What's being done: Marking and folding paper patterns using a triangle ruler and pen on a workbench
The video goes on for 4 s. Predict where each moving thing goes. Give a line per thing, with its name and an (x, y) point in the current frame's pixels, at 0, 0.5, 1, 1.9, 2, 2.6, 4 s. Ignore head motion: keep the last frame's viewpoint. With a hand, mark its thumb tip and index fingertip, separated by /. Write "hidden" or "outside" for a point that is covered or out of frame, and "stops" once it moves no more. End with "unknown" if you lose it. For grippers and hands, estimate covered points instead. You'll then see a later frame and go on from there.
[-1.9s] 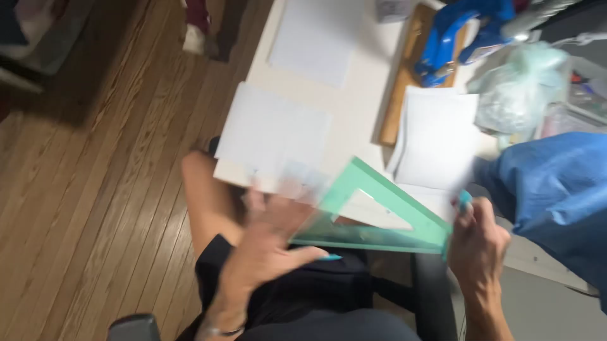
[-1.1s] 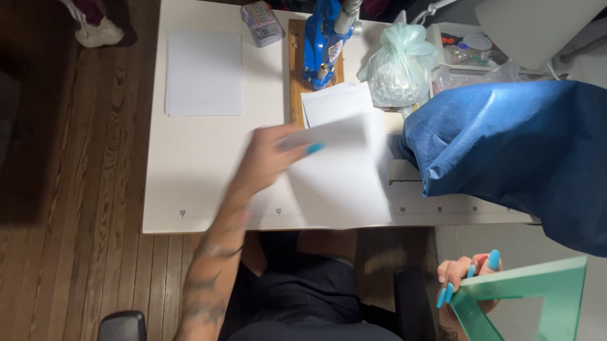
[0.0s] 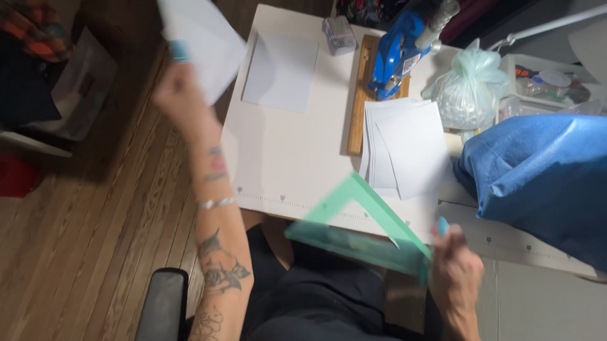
green triangle ruler: (365, 227) (296, 157) stops
white paper sheet: (204, 45) (186, 158) (276, 208) (269, 180) (270, 180) (299, 205) (304, 229)
left hand: (190, 69)/(193, 80) (172, 168)/(177, 158) (226, 209)/(233, 210) (239, 189)/(251, 201) (233, 189)/(256, 206) (271, 182)/(279, 196) (296, 189)/(297, 194)
right hand: (441, 232)/(445, 240) (365, 136)/(369, 130) (317, 92)/(331, 92) (290, 210)/(267, 201) (292, 211)/(270, 198) (315, 208)/(311, 222) (316, 191)/(316, 186)

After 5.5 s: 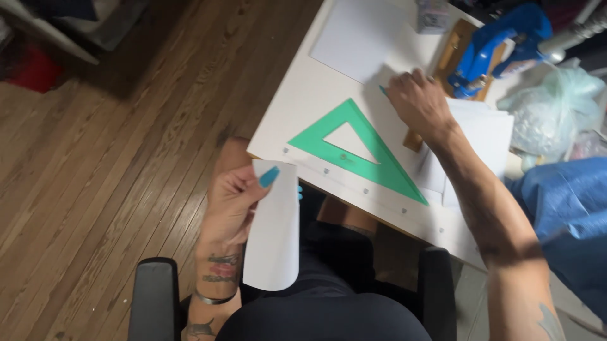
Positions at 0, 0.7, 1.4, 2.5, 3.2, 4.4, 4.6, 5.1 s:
green triangle ruler: (354, 147) (354, 147) (354, 147) (354, 147) (357, 142) (373, 204) (357, 199) (338, 179)
white paper sheet: (274, 225) (294, 229) (296, 231) (341, 147) (255, 121) (330, 109) stops
small red marking chalk: hidden (342, 175) (351, 178) (384, 151) hidden hidden hidden hidden
left hand: (277, 179)/(277, 173) (315, 181)/(315, 184) (323, 186)/(323, 188) (316, 174)/(315, 164) (249, 144)/(202, 117) (338, 251)/(364, 213) (329, 226)/(341, 194) (331, 212)/(335, 181)
right hand: (389, 91)/(399, 89) (351, 171)/(349, 174) (350, 178)/(357, 179) (396, 139)/(382, 147) (353, 184)/(355, 154) (386, 247)/(399, 244) (367, 236)/(380, 233) (375, 206)/(383, 208)

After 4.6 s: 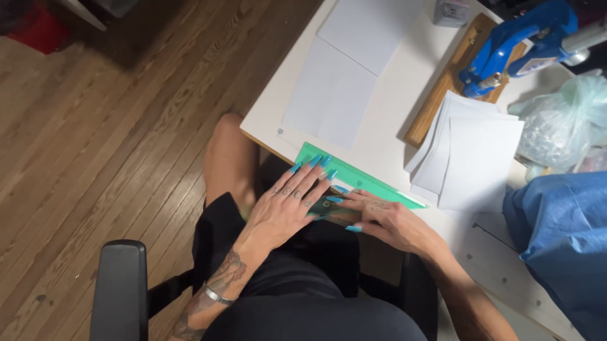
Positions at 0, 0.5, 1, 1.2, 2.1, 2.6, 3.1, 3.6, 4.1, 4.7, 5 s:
green triangle ruler: (343, 185) (327, 164) (309, 162) (306, 159) (328, 176) (338, 175) (341, 172) (337, 172) (326, 179) (317, 183) (318, 183)
left hand: (314, 215)/(329, 180) (318, 199)/(325, 166) (296, 200)/(304, 165) (290, 196)/(298, 162) (316, 210)/(327, 177) (324, 213)/(334, 176) (323, 208)/(334, 175) (322, 209)/(332, 173) (322, 213)/(326, 178) (320, 215)/(324, 183) (317, 215)/(323, 179)
right hand: (351, 227)/(365, 226) (364, 197)/(373, 200) (372, 159)/(372, 126) (329, 144)/(342, 145) (348, 158)/(352, 163) (356, 195)/(366, 198) (397, 183)/(397, 192) (390, 168)/(389, 183) (328, 134)/(338, 153) (324, 136)/(332, 153) (324, 136)/(332, 153)

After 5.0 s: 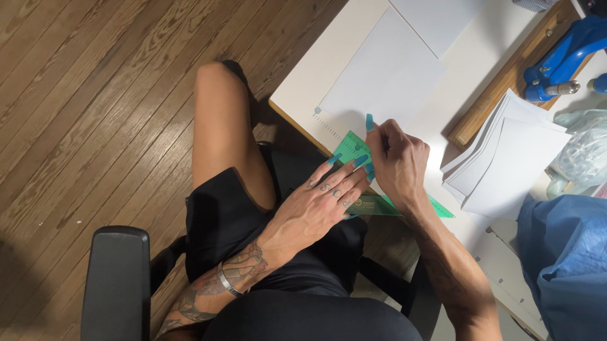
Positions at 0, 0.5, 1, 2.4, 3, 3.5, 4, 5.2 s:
green triangle ruler: (370, 188) (371, 187) (370, 186) (376, 186) (371, 177) (373, 175) (373, 176) (364, 178)
small red marking chalk: hidden (372, 142) (367, 142) (385, 137) (386, 138) (384, 136) (383, 137) hidden
left hand: (350, 213)/(368, 178) (353, 213)/(366, 181) (346, 213)/(367, 180) (354, 216)/(373, 181) (342, 204)/(364, 170) (343, 204)/(367, 170) (343, 204)/(367, 170) (339, 206)/(356, 171)
right hand: (377, 128)/(381, 148) (379, 128)/(380, 150) (375, 130)/(379, 150) (394, 122)/(386, 147) (394, 119)/(394, 152) (392, 119)/(392, 151) (390, 119)/(390, 151) (352, 107)/(361, 137)

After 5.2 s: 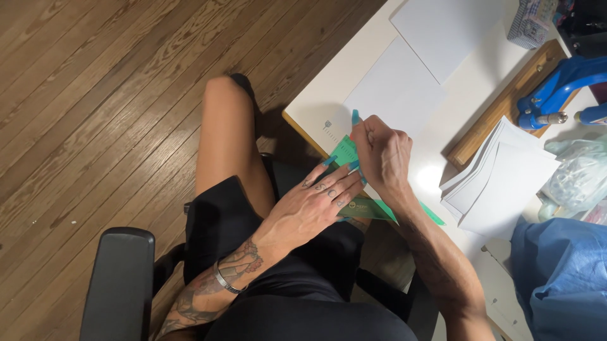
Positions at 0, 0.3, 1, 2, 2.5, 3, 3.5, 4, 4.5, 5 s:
green triangle ruler: (368, 189) (367, 189) (367, 188) (389, 210) (407, 228) (392, 200) (404, 181) (403, 187) stops
white paper sheet: (396, 97) (396, 97) (396, 97) (396, 97) (381, 106) (375, 118) (374, 113) (367, 121) stops
left hand: (342, 216)/(362, 182) (341, 216)/(362, 182) (343, 216)/(364, 183) (370, 246)/(392, 217) (378, 159)/(388, 120) (372, 151)/(376, 115) (385, 178)/(398, 133) (381, 176)/(393, 137) (380, 174)/(390, 136) (378, 176)/(387, 136)
right hand: (361, 122)/(369, 149) (362, 121)/(370, 150) (365, 122)/(370, 149) (455, 211)/(446, 226) (491, 253)/(484, 264) (466, 223)/(462, 237) (473, 199)/(468, 212) (420, 225)/(429, 229) (409, 220)/(418, 223) (409, 219)/(416, 222)

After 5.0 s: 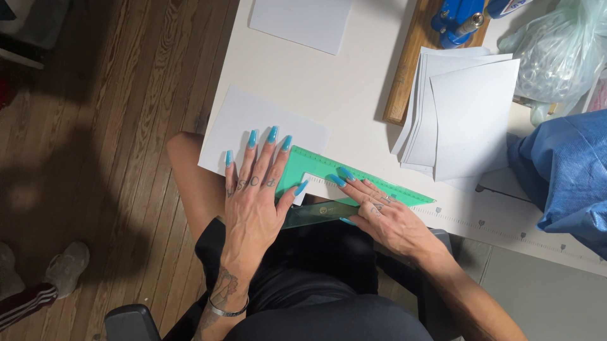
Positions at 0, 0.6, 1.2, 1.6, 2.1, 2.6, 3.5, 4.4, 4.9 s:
left hand: (298, 189)/(285, 149) (297, 189)/(286, 150) (296, 190)/(284, 151) (296, 189)/(284, 150) (296, 188)/(284, 149) (321, 211)/(316, 177) (325, 219)/(318, 180) (304, 202)/(280, 158) (303, 197)/(284, 157)
right hand: (347, 216)/(358, 214) (344, 217)/(356, 215) (342, 219)/(357, 218) (340, 219)/(355, 218) (341, 219)/(356, 219) (343, 218)/(356, 217) (347, 220)/(359, 216) (340, 216)/(347, 208) (341, 217)/(346, 207)

